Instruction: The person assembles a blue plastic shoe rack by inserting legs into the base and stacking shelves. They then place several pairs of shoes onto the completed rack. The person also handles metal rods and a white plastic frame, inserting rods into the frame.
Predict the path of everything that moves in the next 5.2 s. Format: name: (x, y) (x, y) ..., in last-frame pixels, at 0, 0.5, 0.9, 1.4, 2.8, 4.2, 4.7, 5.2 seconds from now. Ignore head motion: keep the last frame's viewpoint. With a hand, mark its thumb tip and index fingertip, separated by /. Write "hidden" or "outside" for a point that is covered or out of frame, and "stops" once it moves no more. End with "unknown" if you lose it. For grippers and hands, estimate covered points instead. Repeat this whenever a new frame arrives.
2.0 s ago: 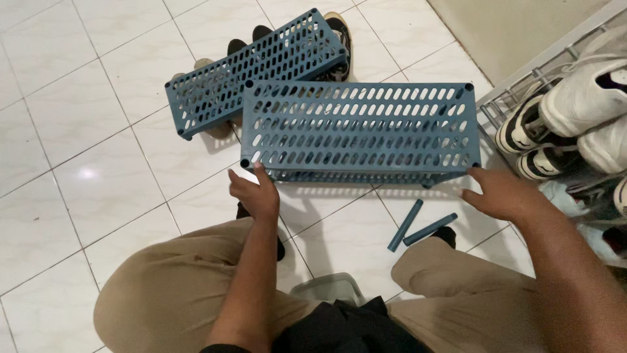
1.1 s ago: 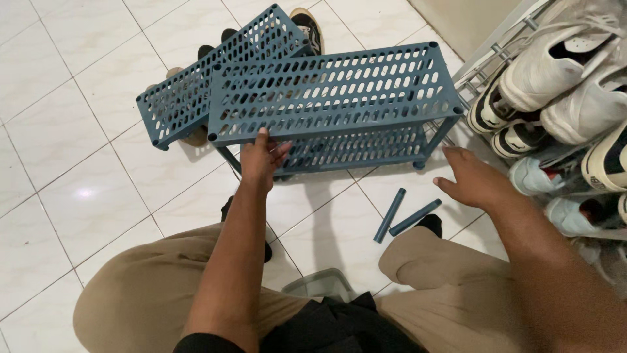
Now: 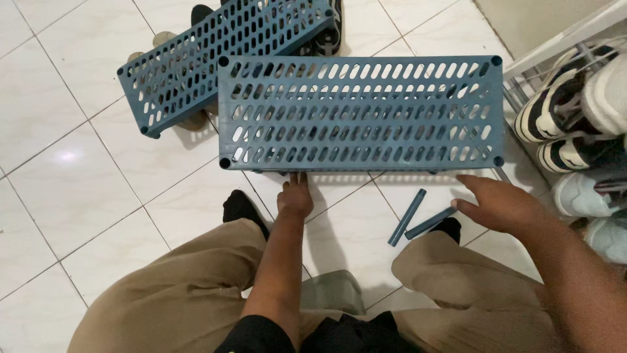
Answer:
blue plastic tube leg: hidden (316, 186) (317, 186) (334, 207) (550, 153) (544, 171) stops
blue plastic tube leg: hidden hidden hidden (339, 214) (364, 152) (365, 152) (366, 145) (380, 190)
left hand: (303, 196)/(301, 171) (310, 194)/(297, 173) (309, 194)/(302, 185) (310, 231)/(307, 225) (362, 169)/(325, 163) (359, 180)/(325, 160) (348, 170)/(327, 148) (381, 206)/(364, 171)
right hand: (455, 205)/(461, 177) (453, 202)/(459, 177) (455, 204)/(460, 179) (456, 200)/(464, 182) (530, 159)/(540, 148) outside (552, 89)/(581, 59) (392, 203)/(387, 166)

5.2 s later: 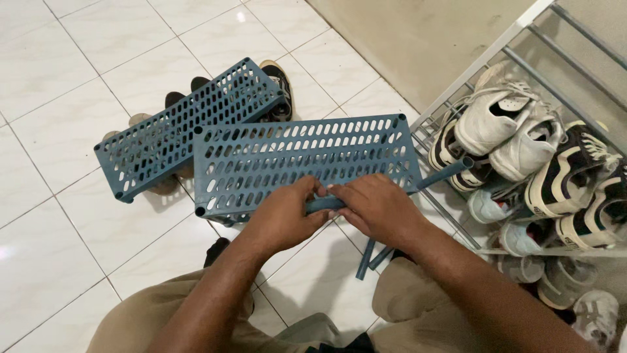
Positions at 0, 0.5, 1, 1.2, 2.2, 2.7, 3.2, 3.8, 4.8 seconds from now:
blue plastic tube leg: (328, 203) (430, 91) (424, 100) stops
blue plastic tube leg: (366, 257) (366, 257) (366, 257) (366, 257) (366, 257) (366, 257) (366, 257) (373, 253) (273, 243)
left hand: (331, 216)/(316, 193) (294, 244)/(278, 217) (289, 252)/(269, 222) (289, 252)/(269, 221) (287, 259)/(267, 224) (286, 256)/(267, 225) (294, 243)/(275, 217) (290, 230)/(273, 200) (199, 159)/(199, 155)
right hand: (342, 216)/(332, 186) (422, 100)/(430, 88) (417, 106)/(430, 97) (416, 107)/(430, 96) (440, 20)/outside (416, 37)/(424, 26) (365, 109)/(369, 106) (368, 264)/(364, 245) (276, 252)/(277, 238)

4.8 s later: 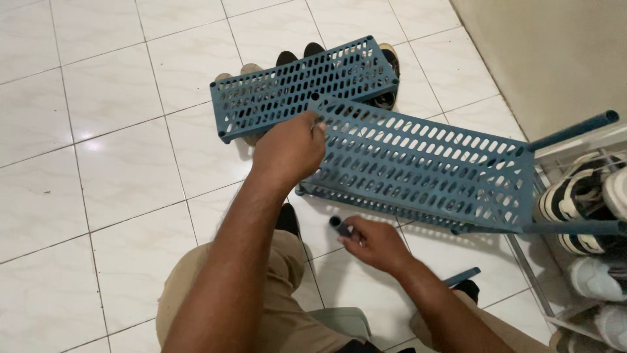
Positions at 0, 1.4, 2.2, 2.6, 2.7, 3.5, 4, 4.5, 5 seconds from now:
blue plastic tube leg: (343, 228) (327, 68) (322, 80) stops
blue plastic tube leg: (458, 278) (458, 278) (458, 278) (458, 278) (458, 278) (445, 284) (440, 282) (392, 258) (367, 209)
left hand: (317, 125)/(313, 121) (287, 126)/(285, 125) (293, 128)/(285, 128) (298, 128)/(294, 127) (303, 130)/(301, 128) (385, 195)/(380, 181) (386, 195)/(381, 178) (367, 180)/(365, 164) (364, 207)/(377, 183)
right hand: (344, 239)/(348, 225) (326, 78)/(339, 75) (284, 7)/outside (314, 35)/(324, 11) (344, 80)/(347, 78) (455, 274)/(461, 269) (441, 273)/(451, 262) (389, 255)/(388, 249) (371, 213)/(374, 207)

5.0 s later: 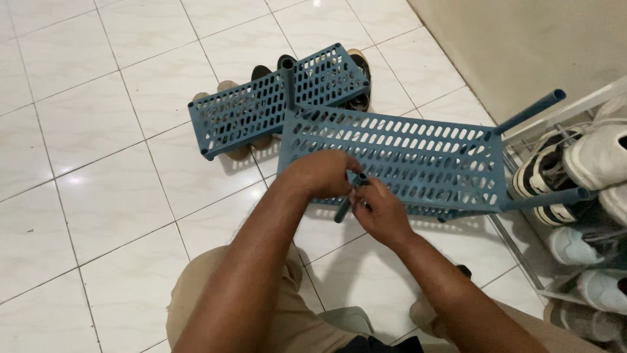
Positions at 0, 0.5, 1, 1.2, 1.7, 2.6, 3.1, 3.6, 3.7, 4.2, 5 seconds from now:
blue perforated shelf panel: (277, 100) (277, 100) (277, 100) (277, 100) (277, 100) (277, 100) (277, 100) (277, 100) (277, 100) (277, 100) (289, 94)
blue plastic tube leg: (350, 198) (329, 172) (323, 163) (322, 169) (319, 172) (289, 160) (288, 167) (286, 173) stops
left hand: (345, 195)/(356, 172) (325, 138)/(315, 137) (270, 152)/(264, 148) (268, 154)/(267, 148) (270, 155)/(273, 151) (292, 183)/(293, 164) (287, 175)/(291, 154) (236, 163)/(243, 160) (236, 163)/(243, 159) (241, 160)/(247, 155) (266, 133)/(267, 136)
right hand: (354, 202)/(357, 196) (339, 185)/(352, 164) (348, 174)/(349, 164) (344, 177)/(348, 166) (338, 178)/(343, 161) (285, 134)/(281, 108) (242, 102)/(258, 60) (238, 87)/(260, 29) (241, 99)/(263, 50) (282, 95)/(287, 71) (338, 123)/(337, 124)

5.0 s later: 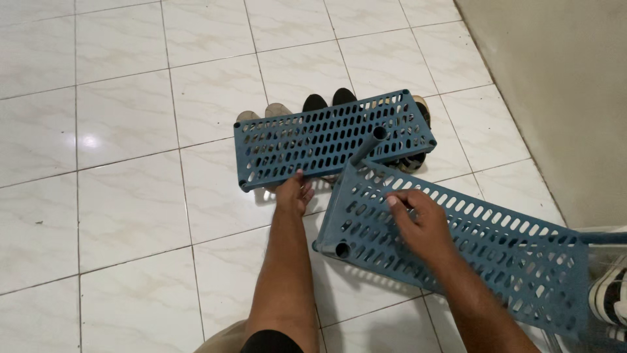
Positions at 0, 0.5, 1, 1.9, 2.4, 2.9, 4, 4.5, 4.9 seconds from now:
blue perforated shelf panel: (333, 138) (320, 112) (408, 27) (507, 237) (508, 240) (502, 250) (508, 260) (504, 256) (505, 243)
left hand: (300, 172)/(300, 174) (289, 139)/(288, 137) (313, 94)/(316, 91) (438, 291)/(429, 277) (432, 293)/(425, 278) (428, 309)/(421, 292) (419, 304)/(409, 287) (412, 300)/(405, 286) (413, 296)/(411, 288)
right hand: (392, 200)/(389, 197) (422, 226)/(418, 221) (532, 284)/(527, 264) outside outside outside outside outside outside

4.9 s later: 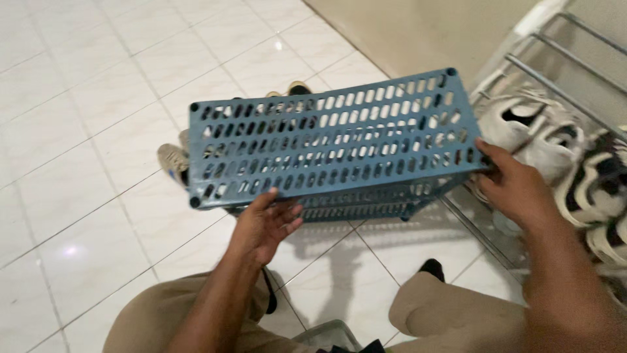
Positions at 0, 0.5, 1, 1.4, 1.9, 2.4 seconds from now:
blue perforated shelf panel: (335, 137) (347, 132) (348, 143) (352, 139) (346, 141) (339, 154)
left hand: (273, 191)/(284, 194) (211, 138)/(226, 149) (197, 105)/(204, 107) (192, 92)/(196, 90) (188, 94)/(198, 90) (191, 111)/(211, 119)
right hand: (475, 181)/(481, 143) (472, 176)/(482, 141) (473, 182)/(485, 148) (473, 190)/(482, 160) (465, 191)/(475, 160) (478, 186)/(494, 149)

